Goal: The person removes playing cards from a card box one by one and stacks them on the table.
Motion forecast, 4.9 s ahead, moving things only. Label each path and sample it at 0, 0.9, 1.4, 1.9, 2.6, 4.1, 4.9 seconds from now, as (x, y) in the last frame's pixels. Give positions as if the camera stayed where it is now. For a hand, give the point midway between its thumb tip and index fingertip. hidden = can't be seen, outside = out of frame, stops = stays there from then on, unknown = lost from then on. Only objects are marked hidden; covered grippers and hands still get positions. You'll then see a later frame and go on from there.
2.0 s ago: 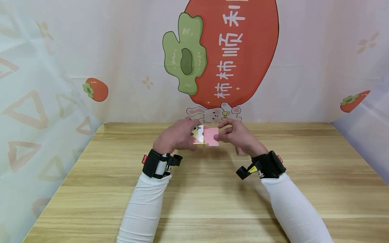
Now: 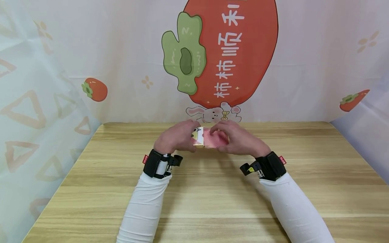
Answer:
pink-backed playing card: (215, 138) (229, 125) (241, 129) (242, 134) (241, 137) (241, 139) (250, 142)
right hand: (212, 143) (227, 130) (236, 132) (239, 136) (238, 140) (239, 143) (232, 129)

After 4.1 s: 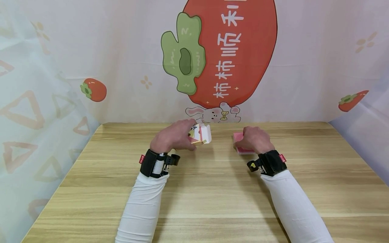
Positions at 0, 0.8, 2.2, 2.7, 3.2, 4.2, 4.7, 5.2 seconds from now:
white and yellow card box: (196, 134) (199, 136) (203, 135) (203, 134) (201, 133) (204, 129) stops
pink-backed playing card: (240, 140) (251, 146) stops
left hand: (193, 138) (195, 139) (203, 139) (203, 138) (201, 136) (203, 130) stops
right hand: (238, 143) (231, 129) (210, 137) (209, 135) (213, 131) (211, 132) (212, 132) (211, 135)

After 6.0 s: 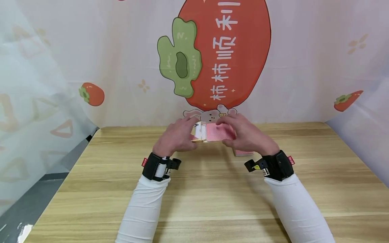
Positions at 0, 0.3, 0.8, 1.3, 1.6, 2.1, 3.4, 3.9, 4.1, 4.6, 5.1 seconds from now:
pink-backed playing card: (219, 132) (223, 126) (231, 120) (234, 124) (235, 127) (237, 131) (237, 139) stops
right hand: (217, 134) (221, 128) (230, 122) (233, 127) (233, 130) (234, 134) (237, 142) stops

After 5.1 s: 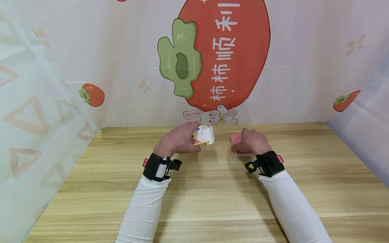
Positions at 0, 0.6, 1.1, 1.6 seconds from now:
white and yellow card box: (201, 135) (202, 131) (197, 139) (191, 144)
pink-backed playing card: (237, 141) (238, 142) (240, 149) (240, 149)
left hand: (198, 138) (201, 136) (194, 142) (189, 145)
right hand: (237, 143) (236, 140) (229, 133) (221, 134)

